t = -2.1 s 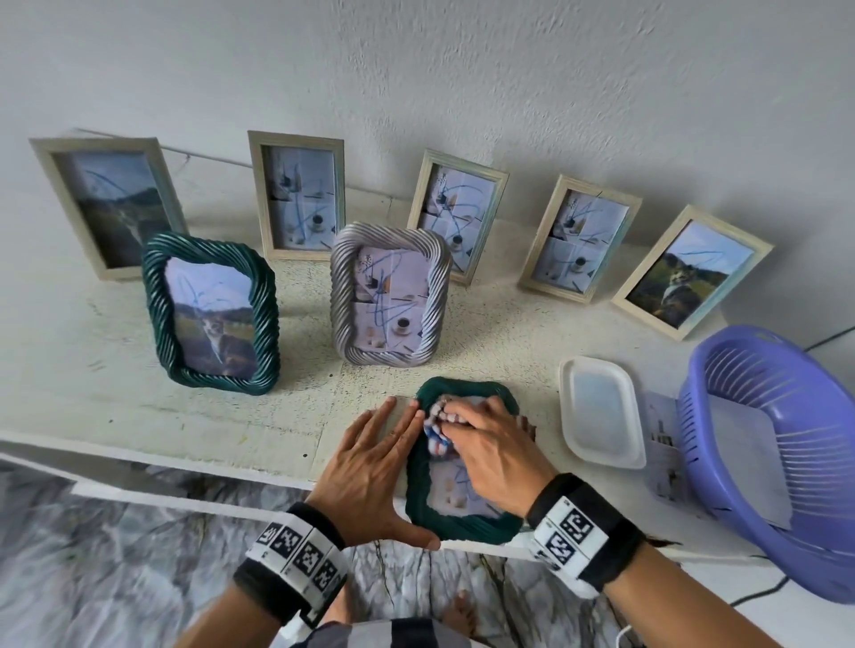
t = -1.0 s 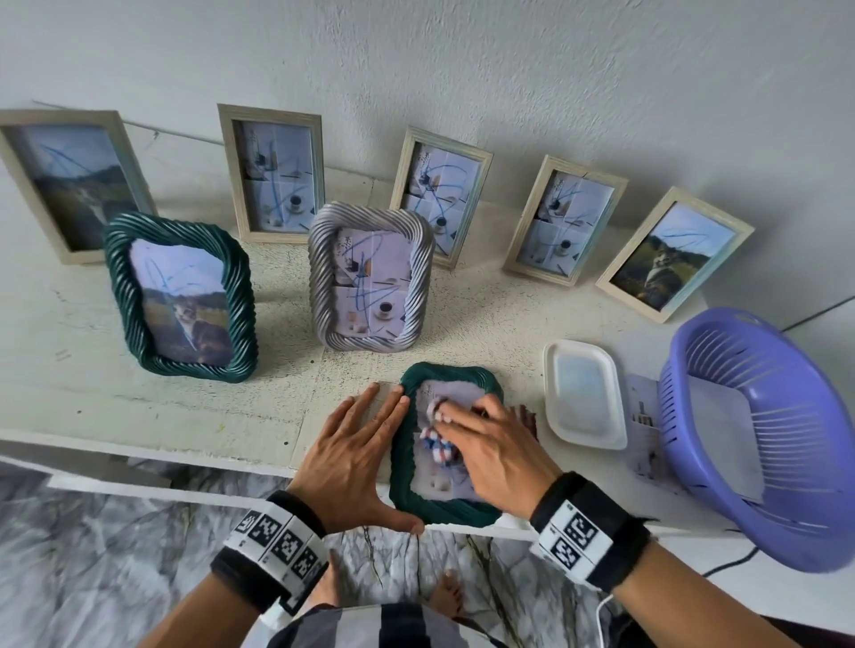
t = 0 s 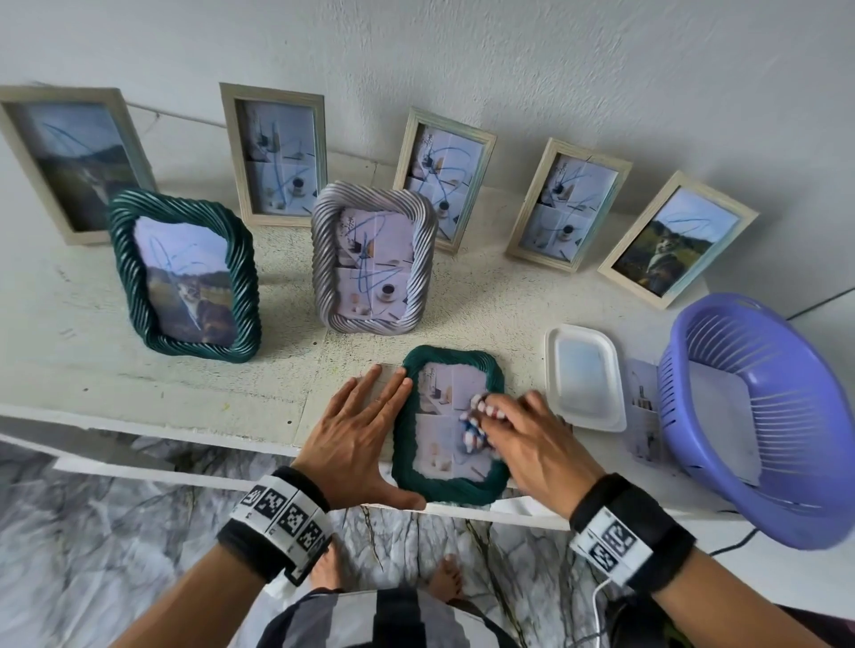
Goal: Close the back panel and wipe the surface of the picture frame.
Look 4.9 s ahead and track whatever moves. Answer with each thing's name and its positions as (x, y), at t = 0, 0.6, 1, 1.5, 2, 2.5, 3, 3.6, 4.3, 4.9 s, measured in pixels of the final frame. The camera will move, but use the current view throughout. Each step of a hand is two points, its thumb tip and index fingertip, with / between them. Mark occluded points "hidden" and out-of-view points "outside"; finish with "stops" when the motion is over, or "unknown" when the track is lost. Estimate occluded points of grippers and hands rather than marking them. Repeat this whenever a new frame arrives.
green rope-pattern picture frame with collage photo: (450, 425) (450, 423) (451, 424) (449, 426) (449, 427) (448, 426) (451, 426) (460, 419) (469, 376) (461, 380)
checkered cloth: (477, 424) (466, 469) (454, 463) (467, 443) (457, 466) (569, 373) (572, 362) (603, 382) stops
left hand: (429, 508)/(407, 381) (427, 506)/(407, 379) (426, 508)/(407, 379) (426, 507)/(408, 379) (427, 510)/(407, 381) (428, 508)/(408, 384) (428, 508)/(409, 377) (444, 511)/(417, 401) (481, 402)/(465, 340) (490, 407)/(460, 327)
right hand: (513, 469)/(486, 425) (496, 495)/(473, 476) (484, 480)/(451, 463) (494, 464)/(460, 446) (478, 478)/(452, 466) (577, 350)/(585, 356) (571, 365)/(577, 351) (527, 418)/(497, 427) (472, 417)/(479, 400) (524, 403)/(526, 371)

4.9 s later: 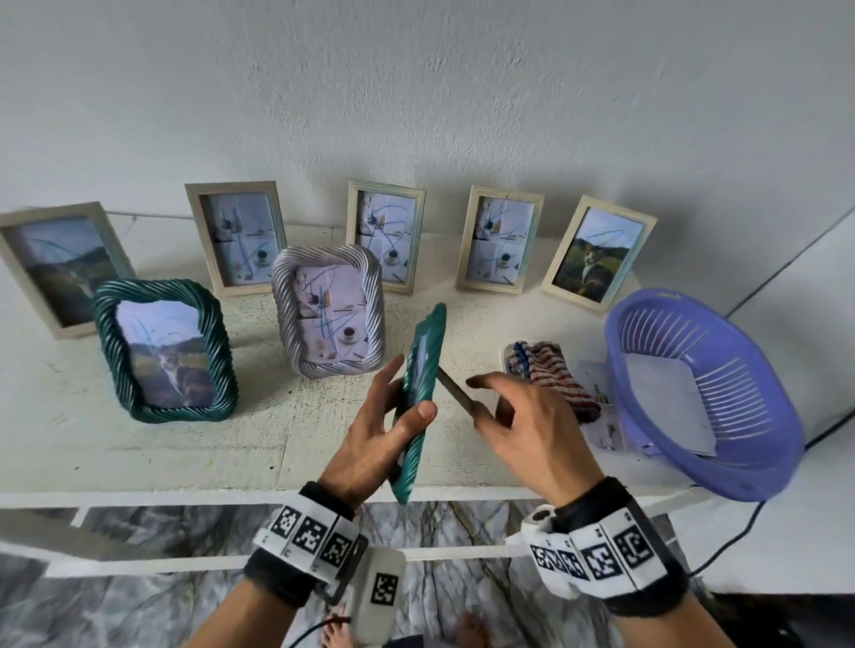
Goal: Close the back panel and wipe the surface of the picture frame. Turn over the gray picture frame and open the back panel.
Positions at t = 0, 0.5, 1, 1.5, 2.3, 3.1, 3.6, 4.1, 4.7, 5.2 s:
green rope-pattern picture frame with collage photo: (419, 398) (460, 359) (466, 315) stops
gray rope-pattern picture frame: (329, 311) (329, 311) (329, 311) (329, 311) (328, 308) (364, 419) (336, 436) (378, 450) (387, 456) (389, 458)
brown back panel with stand: hidden hidden hidden hidden hidden hidden (347, 440) (379, 453) (388, 460) (389, 461)
collage photo print: (330, 314) (330, 314) (330, 314) (330, 314) (330, 311) (366, 422) hidden hidden hidden hidden
left hand: (431, 408)/(407, 350) (452, 372)/(405, 310) (455, 333)/(416, 279) (450, 351)/(416, 291) (329, 318)/(275, 293) (343, 437)/(312, 368) (326, 432)/(361, 395) (324, 445)/(323, 436) (385, 449)/(334, 407) (384, 450)/(336, 413)
right hand: (472, 406)/(469, 378) (525, 307)/(473, 324) (512, 261)/(468, 276) (519, 273)/(495, 288) (365, 319)/(376, 306) (421, 414)/(421, 406) (386, 430)/(378, 417) (433, 448)/(432, 434) (424, 419)/(416, 385) (434, 419)/(427, 398)

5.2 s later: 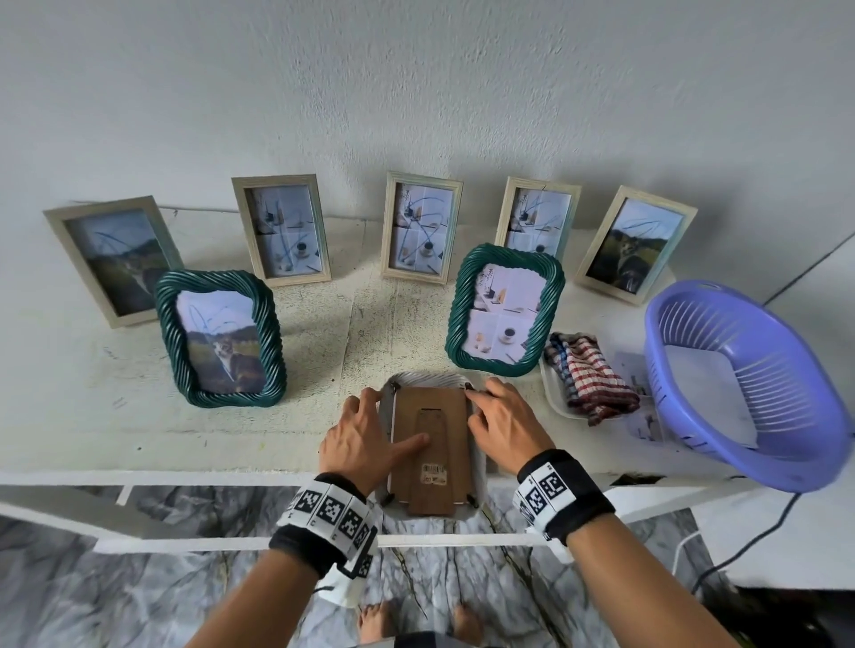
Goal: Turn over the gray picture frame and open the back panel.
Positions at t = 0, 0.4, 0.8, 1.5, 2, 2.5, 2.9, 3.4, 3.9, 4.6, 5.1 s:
brown back panel with stand: (432, 448) (429, 450) (429, 450) (428, 448) (428, 449) (428, 449) (428, 448) (427, 445) (440, 433) (336, 429) (336, 437)
left hand: (428, 436)/(379, 401) (397, 389)/(374, 387) (393, 386)/(378, 389) (428, 471)/(371, 395) (427, 473)/(387, 403) (400, 465)/(367, 420) (394, 485)/(379, 434) (385, 482)/(394, 444) (386, 461)/(399, 445) (296, 448)/(305, 429) (316, 441)/(313, 433)
right hand: (475, 407)/(466, 387) (439, 437)/(452, 395) (438, 438)/(455, 400) (490, 483)/(463, 478) (498, 490)/(479, 496) (472, 481)/(445, 449) (471, 476)/(441, 449) (409, 469)/(436, 428) (428, 454)/(449, 433) (345, 432)/(349, 427) (358, 436)/(350, 422)

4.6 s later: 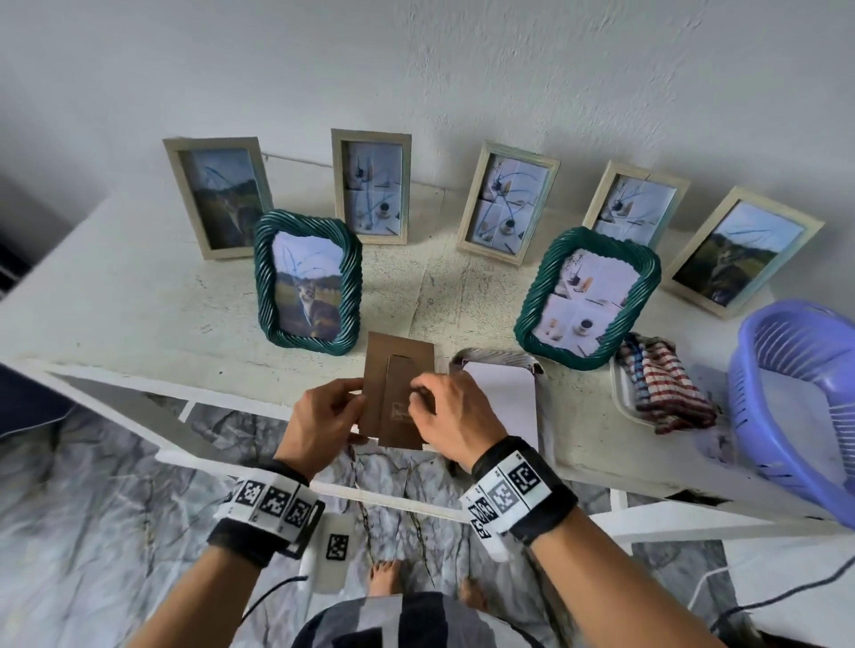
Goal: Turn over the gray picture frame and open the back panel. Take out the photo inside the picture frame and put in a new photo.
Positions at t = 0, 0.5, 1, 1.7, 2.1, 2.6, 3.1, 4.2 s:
collage photo print: (505, 401) (505, 401) (503, 405) (508, 408) (512, 398) (590, 372) (595, 373) (786, 414)
purple plastic basket: (802, 412) (802, 412) (802, 412) (802, 412) (802, 412) (802, 412) (802, 412) outside
left hand: (361, 399)/(370, 383) (380, 395)/(378, 387) (451, 429)/(456, 432) (450, 427)/(456, 425) (456, 437)/(466, 435) (461, 436)/(467, 433) (529, 399)/(527, 390) (732, 415)/(724, 403)
right hand: (412, 392)/(413, 388) (423, 398)/(415, 384) (465, 470)/(484, 440) (478, 461)/(491, 455) (503, 438)/(500, 443) (625, 398)/(623, 406) (609, 437)/(620, 430) outside/(848, 450)

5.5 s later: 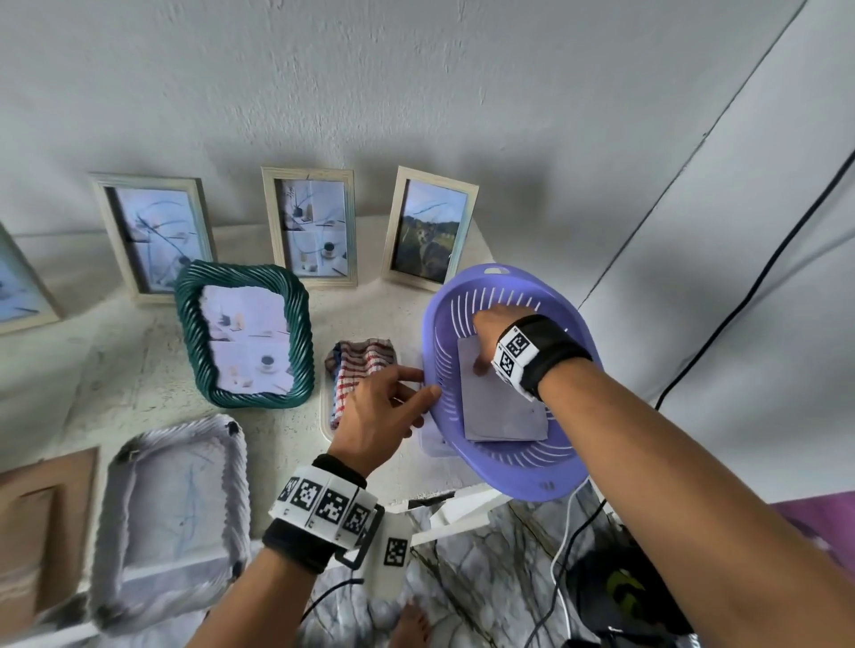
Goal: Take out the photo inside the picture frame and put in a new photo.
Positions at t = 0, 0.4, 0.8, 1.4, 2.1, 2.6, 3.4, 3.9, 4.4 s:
white-backed photo with rounded corners: (498, 385) (501, 371) (476, 315) (148, 473) (162, 516) (166, 522) (157, 526) (154, 526) (117, 537)
left hand: (433, 385)/(425, 379) (432, 385)/(424, 378) (393, 361)/(390, 342) (111, 476)/(115, 461) (122, 524)/(122, 489) (112, 533)/(127, 499) (117, 525)/(127, 494) (118, 525)/(127, 497) (62, 524)/(62, 513)
right hand: (478, 365)/(485, 343) (493, 315)/(488, 313) (478, 252)/(445, 240) (211, 444)/(209, 414) (216, 494)/(215, 456) (213, 500)/(218, 467) (199, 508)/(195, 474) (201, 505)/(196, 475) (140, 501)/(149, 470)

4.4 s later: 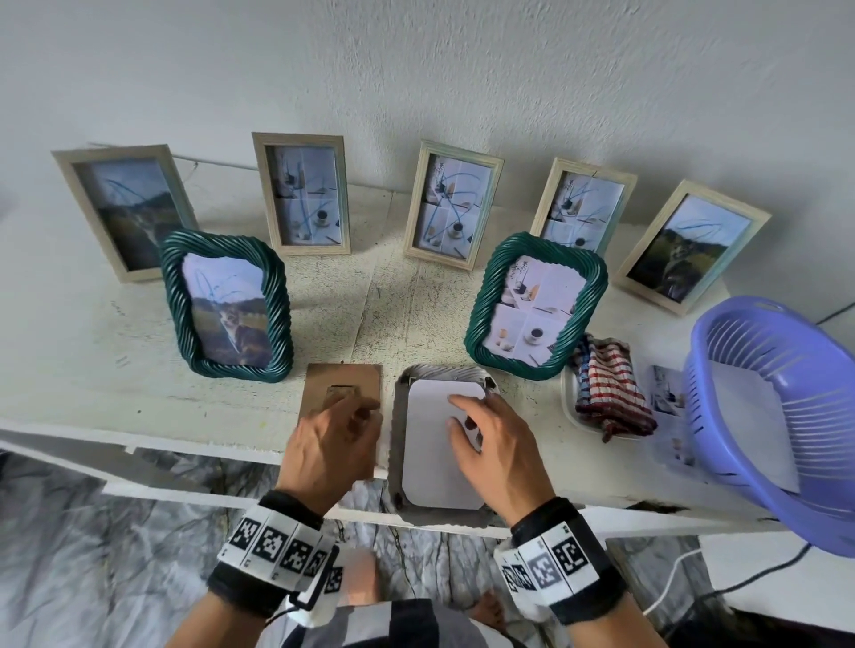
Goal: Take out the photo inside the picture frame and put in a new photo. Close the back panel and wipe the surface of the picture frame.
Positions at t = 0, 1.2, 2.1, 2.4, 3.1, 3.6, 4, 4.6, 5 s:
brown back panel with stand: (339, 414) (379, 408) (445, 445) stops
left hand: (378, 418)/(378, 410) (339, 398)/(339, 396) (417, 435)/(417, 433) (419, 435)/(418, 431) (431, 453)/(425, 428) (444, 476)/(435, 428) (450, 488)/(436, 433) (452, 493)/(434, 439) (466, 498)/(434, 441)
right hand: (450, 420)/(448, 398) (412, 409)/(408, 389) (479, 449)/(474, 433) (478, 449)/(475, 438) (477, 451)/(477, 458) (499, 520)/(488, 504) (486, 527)/(491, 513) (486, 518)/(490, 515) (482, 512)/(492, 512)

